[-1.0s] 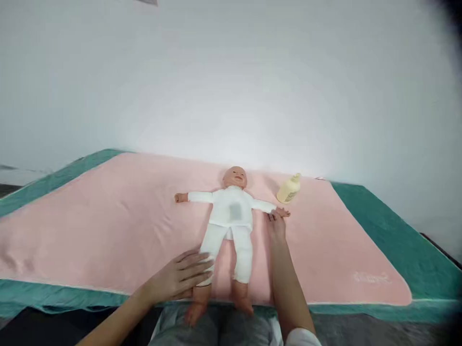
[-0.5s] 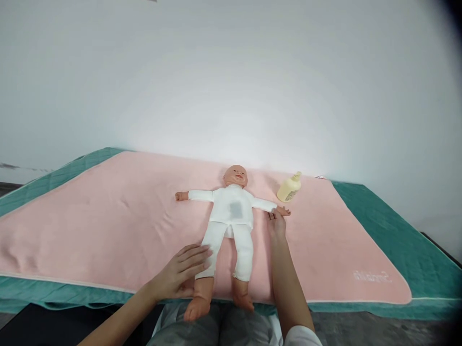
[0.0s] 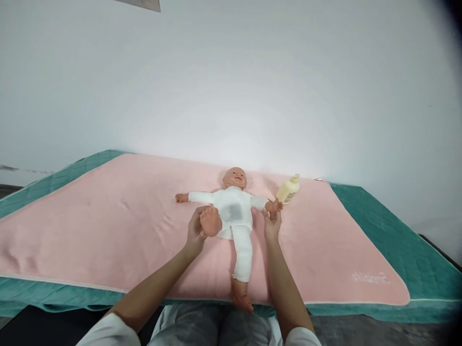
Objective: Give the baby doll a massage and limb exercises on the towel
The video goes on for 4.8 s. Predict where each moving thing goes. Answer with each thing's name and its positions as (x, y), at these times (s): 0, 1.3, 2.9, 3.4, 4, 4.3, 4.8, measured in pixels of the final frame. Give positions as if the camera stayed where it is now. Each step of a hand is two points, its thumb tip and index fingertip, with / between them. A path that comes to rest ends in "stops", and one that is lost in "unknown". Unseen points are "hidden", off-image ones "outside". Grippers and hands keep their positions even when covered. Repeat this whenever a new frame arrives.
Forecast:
left hand: (206, 227)/(211, 206) (232, 207)/(232, 196) (222, 254)/(223, 241) (210, 284)/(220, 250) (211, 287)/(223, 261) (216, 270)/(219, 243) (224, 224)/(219, 202)
right hand: (265, 208)/(276, 198) (241, 222)/(242, 211) (280, 210)/(280, 204) (279, 212)/(280, 208) (279, 212)/(280, 207) (271, 209)/(283, 204) (261, 210)/(271, 200)

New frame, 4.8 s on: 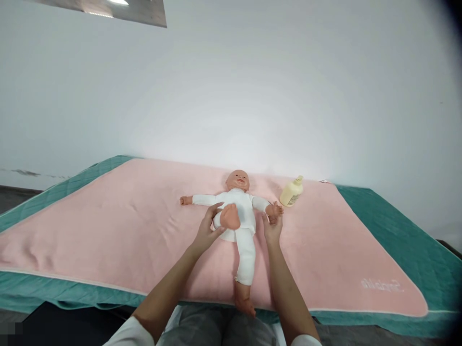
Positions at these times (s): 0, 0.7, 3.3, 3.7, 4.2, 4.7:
left hand: (226, 225)/(222, 203) (236, 210)/(234, 198) (209, 293)/(210, 255) (213, 211)/(216, 201) (236, 205)/(234, 194) (235, 206)/(235, 201)
right hand: (264, 212)/(274, 202) (246, 223)/(248, 212) (277, 211)/(281, 207) (260, 215)/(265, 204) (250, 221)/(245, 213) (250, 221)/(243, 213)

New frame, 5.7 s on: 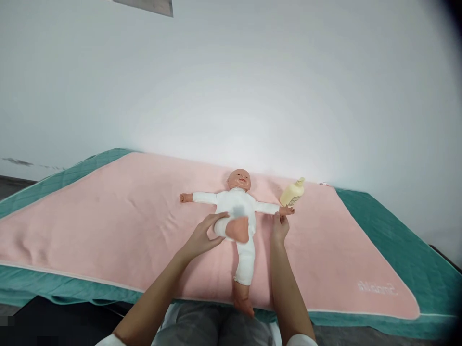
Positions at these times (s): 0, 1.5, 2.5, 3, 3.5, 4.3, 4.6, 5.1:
left hand: (225, 234)/(227, 215) (203, 195)/(199, 198) unknown
right hand: (277, 212)/(277, 211) (257, 260)/(257, 241) (240, 279)/(230, 280) (246, 271)/(243, 269) (266, 245)/(263, 226) (242, 201)/(240, 200) (240, 203)/(240, 202) (251, 215)/(260, 200)

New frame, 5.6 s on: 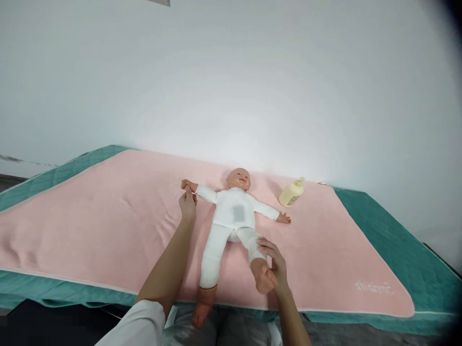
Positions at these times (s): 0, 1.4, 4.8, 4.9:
left hand: (189, 185)/(193, 199) (219, 202)/(217, 193) (216, 198)/(211, 189) (219, 202)/(217, 192)

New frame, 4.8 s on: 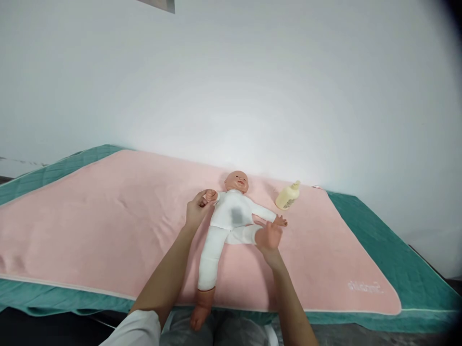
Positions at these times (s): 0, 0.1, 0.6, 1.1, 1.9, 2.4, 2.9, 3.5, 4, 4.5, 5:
left hand: (215, 201)/(210, 192) (218, 205)/(216, 195) (224, 216)/(224, 206) (228, 227)/(230, 213) (215, 202)/(211, 193) (190, 192)/(190, 195) (189, 197)/(185, 199) (187, 196)/(187, 198) (193, 193)/(189, 192) (221, 203)/(213, 187) (226, 213)/(224, 199)
right hand: (254, 236)/(251, 222) (254, 229)/(250, 216) (242, 208)/(237, 212) (242, 206)/(240, 214) (253, 220)/(255, 205) (261, 252)/(254, 243) (251, 264)/(244, 256) (251, 268)/(241, 263) (249, 275)/(244, 266) (252, 230)/(250, 215) (243, 208)/(240, 209)

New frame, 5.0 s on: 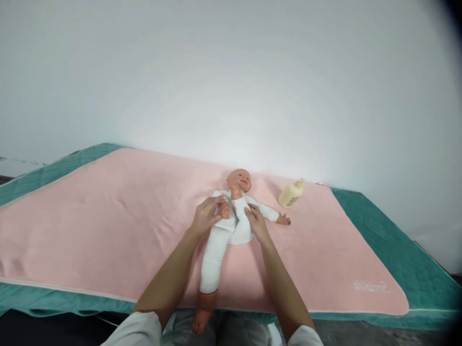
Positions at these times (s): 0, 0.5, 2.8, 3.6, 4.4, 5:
left hand: (227, 213)/(226, 198) (232, 228)/(234, 212) (172, 197)/(187, 196) (227, 211)/(217, 197) (231, 227)/(231, 212) (229, 220)/(229, 207)
right hand: (246, 207)/(242, 208) (243, 207)/(241, 206) (248, 270)/(239, 268) (256, 233)/(255, 217) (244, 208)/(240, 208) (246, 209)/(243, 203)

